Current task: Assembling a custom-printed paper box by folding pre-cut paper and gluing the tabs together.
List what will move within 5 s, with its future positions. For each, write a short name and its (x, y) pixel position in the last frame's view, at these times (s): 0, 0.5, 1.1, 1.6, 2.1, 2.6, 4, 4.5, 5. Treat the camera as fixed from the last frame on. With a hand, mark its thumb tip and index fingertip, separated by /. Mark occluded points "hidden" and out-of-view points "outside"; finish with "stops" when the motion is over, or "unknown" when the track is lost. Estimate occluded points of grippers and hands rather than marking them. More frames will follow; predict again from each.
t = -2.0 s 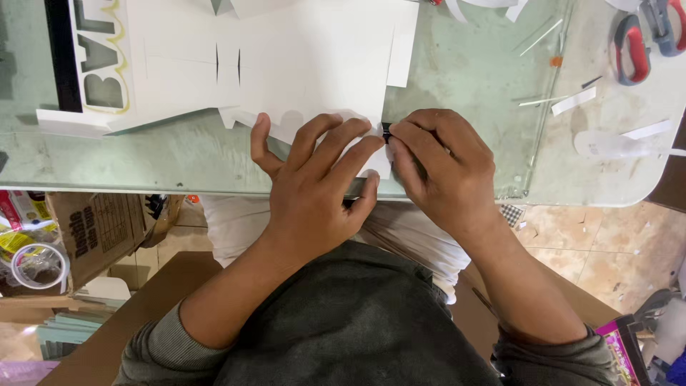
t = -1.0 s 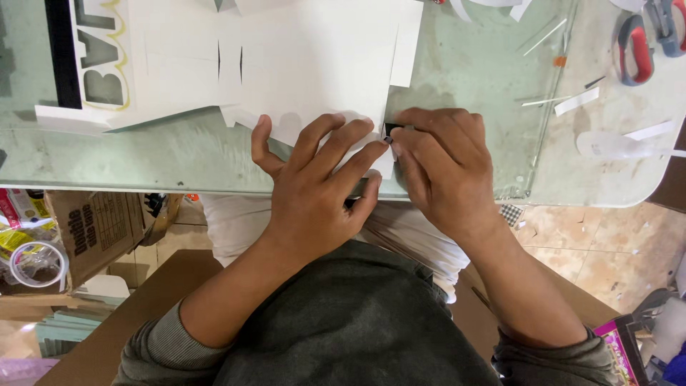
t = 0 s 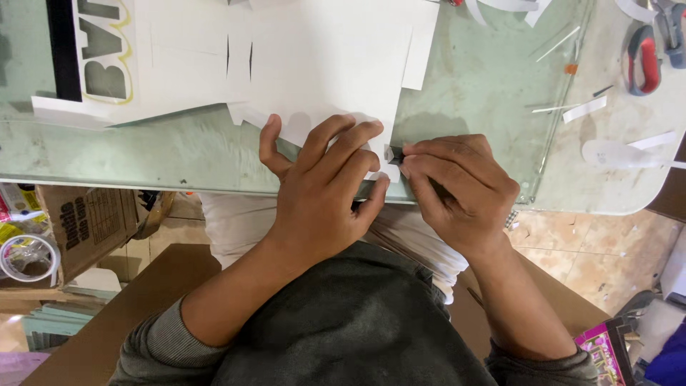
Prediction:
white die-cut paper box blank with BALI lettering: (250, 61) (250, 61) (250, 60) (251, 60) (250, 61) (250, 61) (281, 67) (278, 65) (277, 62)
left hand: (381, 165)/(368, 176) (382, 165)/(383, 162) (383, 163)/(380, 167) (386, 164)/(381, 168) (385, 163)/(379, 168) (383, 164)/(380, 167) (405, 151)/(403, 157) (402, 150)/(403, 155) (402, 154)/(402, 152)
right hand: (414, 155)/(405, 166) (406, 155)/(402, 153) (408, 155)/(401, 155) (411, 155)/(400, 154) (408, 158)/(402, 155) (404, 159)/(401, 156) (459, 169)/(432, 160) (453, 178)/(418, 158) (455, 178)/(419, 156)

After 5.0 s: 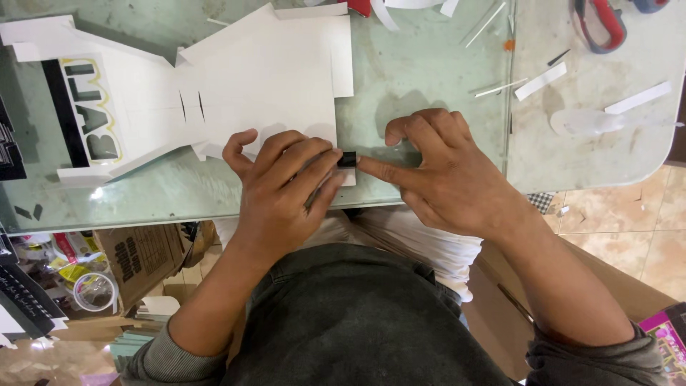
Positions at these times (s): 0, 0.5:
left hand: (338, 161)/(337, 159) (341, 173)/(336, 141)
right hand: (404, 174)/(358, 159) (387, 187)/(359, 162)

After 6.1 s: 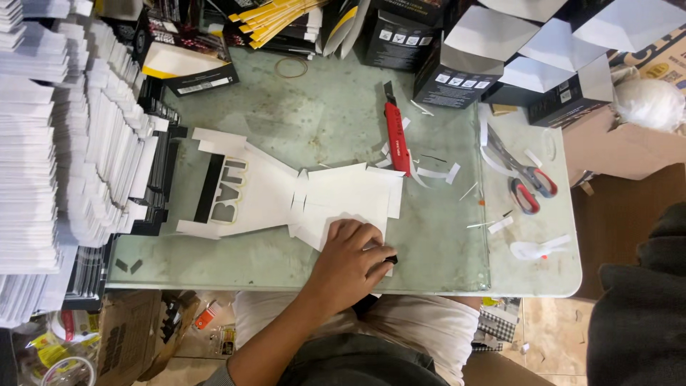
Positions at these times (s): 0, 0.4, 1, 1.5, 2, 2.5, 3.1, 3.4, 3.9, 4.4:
white die-cut paper box blank with BALI lettering: (304, 202) (304, 202) (314, 203) (322, 204) (325, 205) (325, 208) (313, 210) stops
small translucent glue bottle with long nozzle: (530, 250) (530, 250) (530, 250) (530, 250) (530, 250) (530, 250) (520, 276) (436, 303) stops
left hand: (390, 264)/(388, 255) (390, 266)/(389, 255) (383, 263)/(397, 246) (394, 261)/(413, 258) (386, 261)/(397, 261) (383, 266)/(395, 263) (376, 272)/(393, 261) (381, 267)/(391, 262) (372, 278)/(390, 262) (372, 278)/(390, 262)

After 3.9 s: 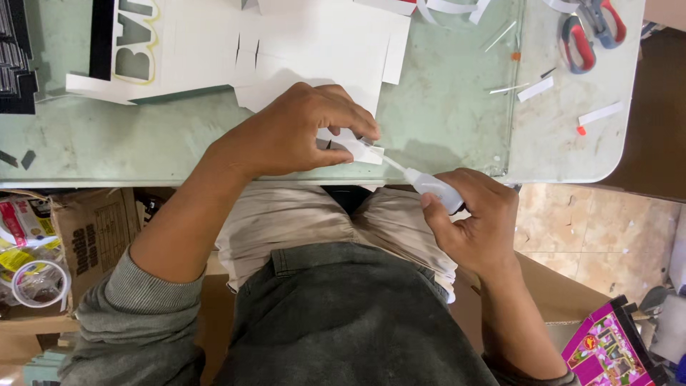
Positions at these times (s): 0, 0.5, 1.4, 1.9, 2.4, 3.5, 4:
small translucent glue bottle with long nozzle: (433, 190) (431, 187) (436, 198) (426, 192) (425, 194) (578, 120) (563, 117)
right hand: (427, 190)/(430, 192) (425, 188)/(428, 190) (433, 199)/(433, 195) (419, 193)/(425, 190) (416, 195)/(424, 192) (561, 136)/(609, 117) (367, 172)/(385, 157)

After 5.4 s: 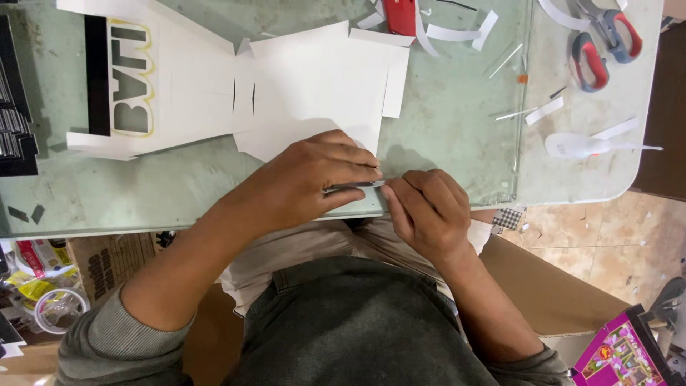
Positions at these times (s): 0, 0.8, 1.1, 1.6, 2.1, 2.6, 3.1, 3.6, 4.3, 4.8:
white die-cut paper box blank with BALI lettering: (253, 99) (254, 98) (254, 97) (254, 98) (255, 97) (256, 98) (254, 97) (256, 100) (257, 103) (268, 115)
left hand: (364, 198)/(379, 179) (370, 189)/(379, 183) (372, 185)/(379, 184) (371, 186)/(377, 184) (363, 187)/(380, 181) (369, 184)/(380, 181) (369, 183)/(376, 184) (357, 191)/(392, 154) (353, 192)/(384, 118) (336, 269)/(331, 233)
right hand: (390, 184)/(391, 184) (390, 183)/(391, 183) (389, 182)/(392, 184) (382, 184)/(387, 178) (380, 183)/(383, 185) (380, 182)/(385, 183) (377, 182)/(387, 183) (371, 187)/(385, 175) (366, 189)/(378, 166) (380, 202)/(387, 183)

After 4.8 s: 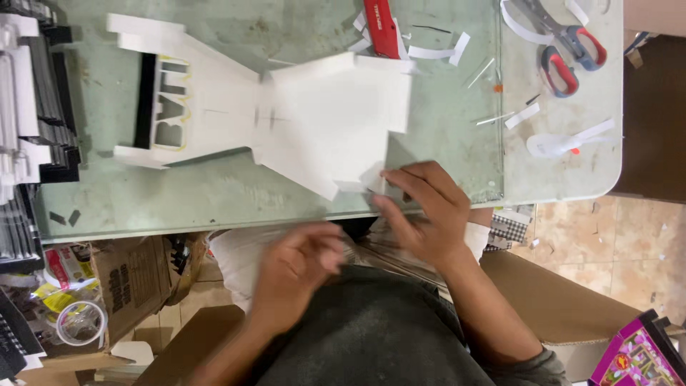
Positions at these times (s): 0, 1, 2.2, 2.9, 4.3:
white die-cut paper box blank with BALI lettering: (271, 118) (315, 120) (278, 126) (269, 127) (265, 130)
left hand: (334, 256)/(330, 226) (213, 126)/(241, 62) (217, 225)/(224, 219) (218, 221)/(224, 216) (222, 220)/(212, 221)
right hand: (371, 192)/(377, 175) (396, 210)/(412, 188) (194, 176)/(180, 169) (220, 195)/(184, 187) (201, 188)/(183, 178)

